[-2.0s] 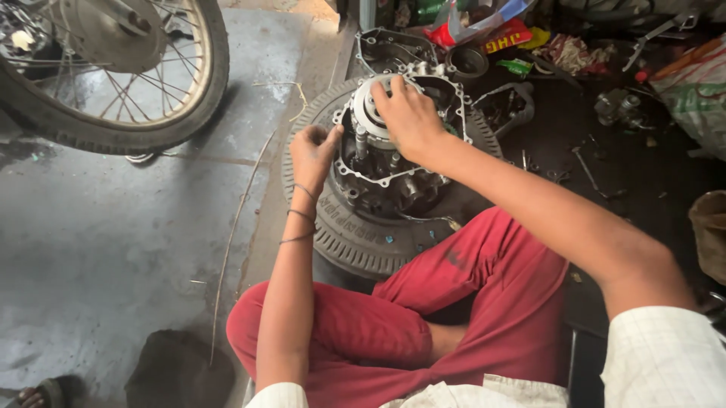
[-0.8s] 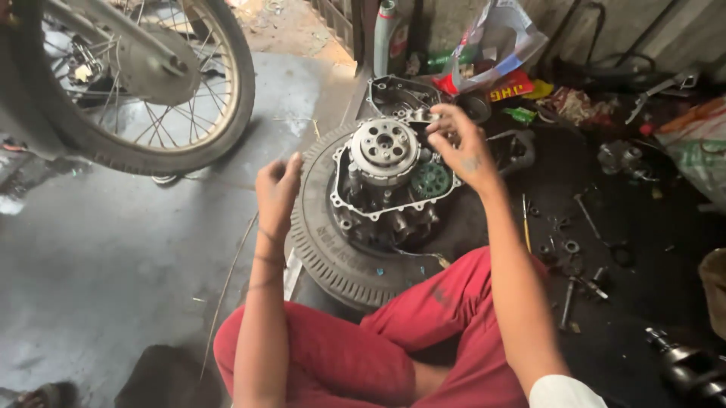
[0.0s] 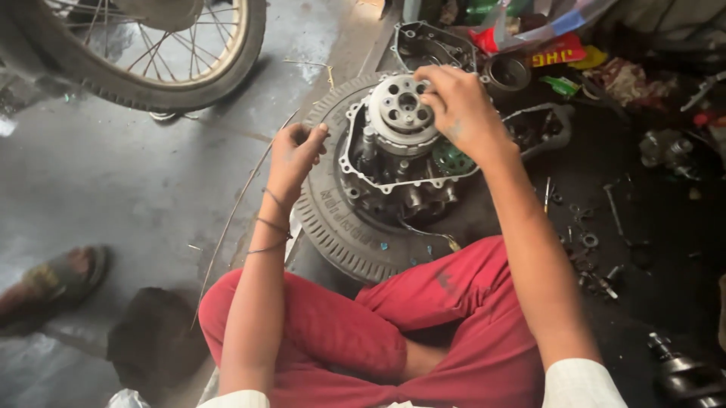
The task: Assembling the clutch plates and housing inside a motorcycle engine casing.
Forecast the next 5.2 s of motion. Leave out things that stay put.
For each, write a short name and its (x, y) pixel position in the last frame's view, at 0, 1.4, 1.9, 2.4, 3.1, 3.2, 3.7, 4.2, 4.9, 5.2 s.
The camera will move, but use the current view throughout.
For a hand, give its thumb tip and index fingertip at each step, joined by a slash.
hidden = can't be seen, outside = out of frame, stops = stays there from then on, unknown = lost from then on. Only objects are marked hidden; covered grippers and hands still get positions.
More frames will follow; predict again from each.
round silver clutch plate assembly: (403, 111) (411, 118) (410, 115) (407, 116) (402, 114) (404, 113) (405, 115) (407, 111) (425, 111) (407, 107)
left hand: (324, 126)/(322, 142) (314, 118)/(305, 133) (312, 117)/(304, 133) (318, 119)/(310, 134) (328, 124)/(326, 118) (330, 125)/(330, 120) (332, 126)/(332, 127) (334, 114)/(332, 112) (400, 100)/(415, 88) (391, 93)/(380, 85)
right hand: (423, 96)/(417, 74) (454, 123)/(411, 83) (441, 109)/(419, 86) (421, 103)/(429, 78) (422, 98)/(428, 50) (427, 105)/(403, 68) (422, 103)/(412, 62) (427, 89)/(426, 55) (515, 99)/(511, 92) (526, 96)/(521, 89)

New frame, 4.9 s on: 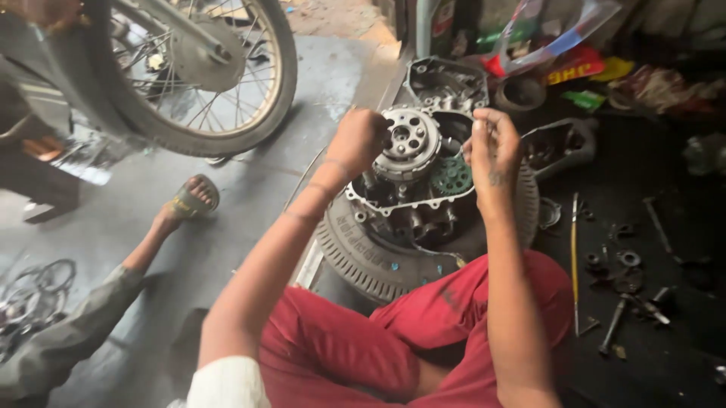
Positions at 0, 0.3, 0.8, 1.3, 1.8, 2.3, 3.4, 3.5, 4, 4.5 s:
left hand: (375, 136)/(389, 124) (372, 130)/(361, 125) (360, 136)/(375, 124) (369, 131)/(368, 123) (369, 128)/(368, 127) (374, 133)/(362, 129) (397, 129)/(398, 124) (395, 130)/(398, 124) (403, 131)/(402, 114) (393, 126)/(385, 113)
right hand: (477, 124)/(475, 117) (486, 119)/(483, 113) (485, 121)/(481, 115) (484, 119)/(483, 113) (479, 120)/(476, 113) (473, 124)/(471, 116) (429, 135)/(431, 134) (430, 137)/(433, 132) (431, 137)/(430, 136) (437, 133)/(436, 128)

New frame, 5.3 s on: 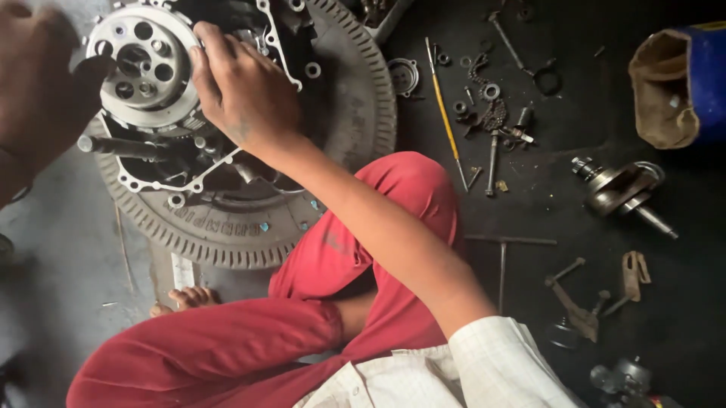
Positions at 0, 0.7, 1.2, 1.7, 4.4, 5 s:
round silver clutch plate assembly: (145, 70) (157, 88) (139, 91) (47, 156) stops
thin yellow-handled tool: (446, 114) (443, 96) (468, 53) (37, 117) (506, 58) (443, 89)
left hand: (115, 76)/(79, 69) (106, 103)/(88, 93) (100, 95)/(89, 96) outside (122, 197)/(109, 180) (26, 55)/(3, 47)
right hand: (192, 51)/(196, 33) (453, 148)/(461, 125) (500, 100)/(509, 79) outside (568, 121)/(571, 107) (324, 164)/(319, 150)

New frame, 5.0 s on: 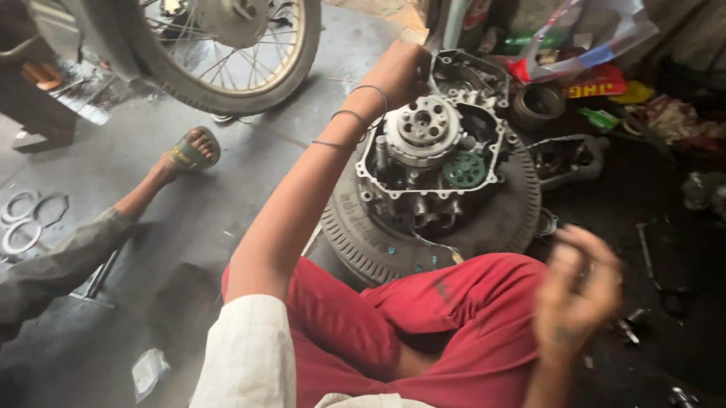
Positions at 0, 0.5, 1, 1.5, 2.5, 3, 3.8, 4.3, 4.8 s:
thin yellow-handled tool: (628, 271) (564, 250) stops
left hand: (425, 87)/(422, 79) (425, 93)/(429, 86) (430, 91)/(420, 89) (427, 93)/(426, 90) (438, 109)/(430, 80) (433, 142)/(428, 101) (436, 145)/(430, 110) (445, 141)/(427, 100) (421, 90)/(420, 90)
right hand: (568, 247)/(569, 236) (460, 241)/(460, 224) (457, 241)/(455, 223) (453, 242)/(452, 224) (448, 243)/(449, 225) (447, 243)/(448, 225) (444, 232)/(444, 217) stops

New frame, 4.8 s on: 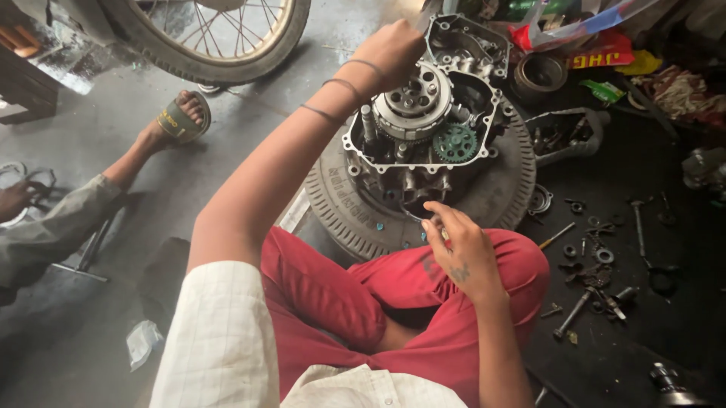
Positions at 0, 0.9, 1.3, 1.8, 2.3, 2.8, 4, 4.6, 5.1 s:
left hand: (408, 62)/(406, 61) (421, 68)/(428, 46) (419, 68)/(415, 49) (406, 68)/(426, 61) (428, 64)/(425, 47) (417, 71)/(419, 72) (416, 71)/(417, 67) (416, 86)/(425, 74) (426, 64)/(407, 66)
right hand: (426, 223)/(429, 205) (420, 234)/(421, 212) (422, 236)/(421, 214) (418, 235)/(418, 214) (418, 238)/(419, 217) (413, 243)/(415, 221) (413, 250)/(414, 225) (414, 251)/(415, 226) (408, 244)/(412, 220)

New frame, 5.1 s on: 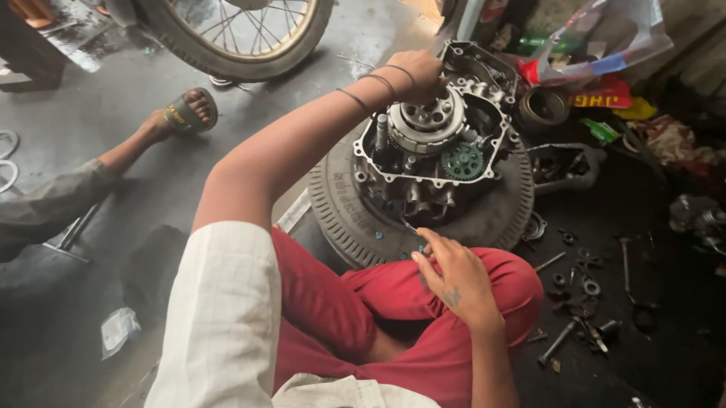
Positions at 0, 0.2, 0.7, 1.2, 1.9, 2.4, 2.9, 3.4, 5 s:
round silver clutch plate assembly: (427, 119) (429, 117) (430, 119) (431, 117) (431, 116) (431, 108) (436, 99) hidden (392, 306)
left hand: (447, 84)/(428, 84) (438, 94)/(432, 83) (427, 94)/(425, 88) (432, 78)/(428, 77) (438, 126)/(426, 88) (432, 122)/(430, 85) (432, 121)/(440, 79) unknown
right hand: (417, 256)/(422, 233) (415, 256)/(420, 231) (417, 255)/(421, 231) (417, 252)/(421, 228) (420, 251)/(424, 225) (417, 250)/(422, 222) (414, 247)/(417, 222) (414, 245)/(417, 219) (545, 329)/(547, 318)

